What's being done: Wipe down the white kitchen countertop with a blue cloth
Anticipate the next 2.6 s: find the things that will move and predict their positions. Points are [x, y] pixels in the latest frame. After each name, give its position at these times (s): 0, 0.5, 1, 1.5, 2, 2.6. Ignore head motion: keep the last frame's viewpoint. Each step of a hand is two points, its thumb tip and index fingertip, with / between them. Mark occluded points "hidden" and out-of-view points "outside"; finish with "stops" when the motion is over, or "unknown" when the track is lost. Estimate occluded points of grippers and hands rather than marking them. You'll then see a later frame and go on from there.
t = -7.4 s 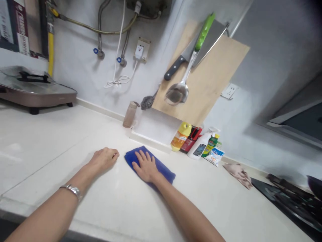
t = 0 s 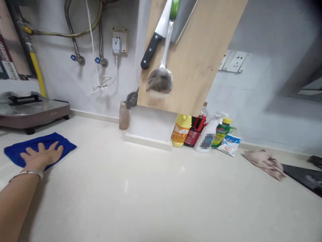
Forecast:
blue cleaning cloth: [40, 151] [43, 172] [97, 196] [152, 195] [213, 226] [234, 241]
left hand: [61, 143]/[54, 142] [76, 161]/[61, 160] [117, 197]/[111, 178] [171, 204]/[162, 182] outside/[222, 212] [207, 206]/[208, 205]

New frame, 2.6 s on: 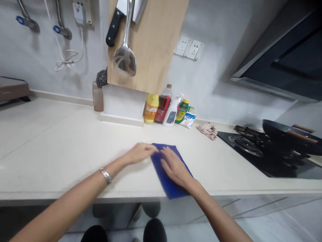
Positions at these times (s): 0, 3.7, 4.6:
blue cleaning cloth: [172, 170] [182, 142] [136, 178]
right hand: [163, 161]/[161, 152] [171, 137]/[175, 133] [115, 178]/[120, 157]

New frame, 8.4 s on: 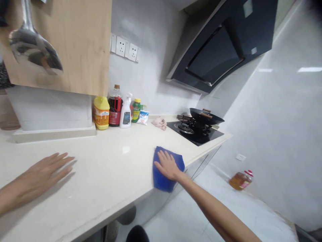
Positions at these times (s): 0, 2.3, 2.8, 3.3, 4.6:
blue cleaning cloth: [168, 169] [147, 144] [144, 175] [163, 171] [145, 144]
right hand: [154, 163]/[158, 153] [136, 142]/[138, 134] [130, 185]/[123, 164] [160, 183]/[152, 166] [135, 139]/[139, 134]

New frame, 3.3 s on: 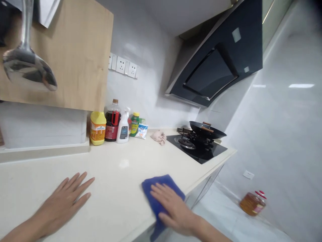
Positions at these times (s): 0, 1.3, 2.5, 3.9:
blue cleaning cloth: [163, 200] [144, 162] outside [74, 179]
left hand: [87, 197]/[92, 180] [91, 193]/[94, 179] outside outside
right hand: [159, 218]/[150, 193] [132, 156]/[137, 150] outside/[30, 235] [47, 181]/[54, 166]

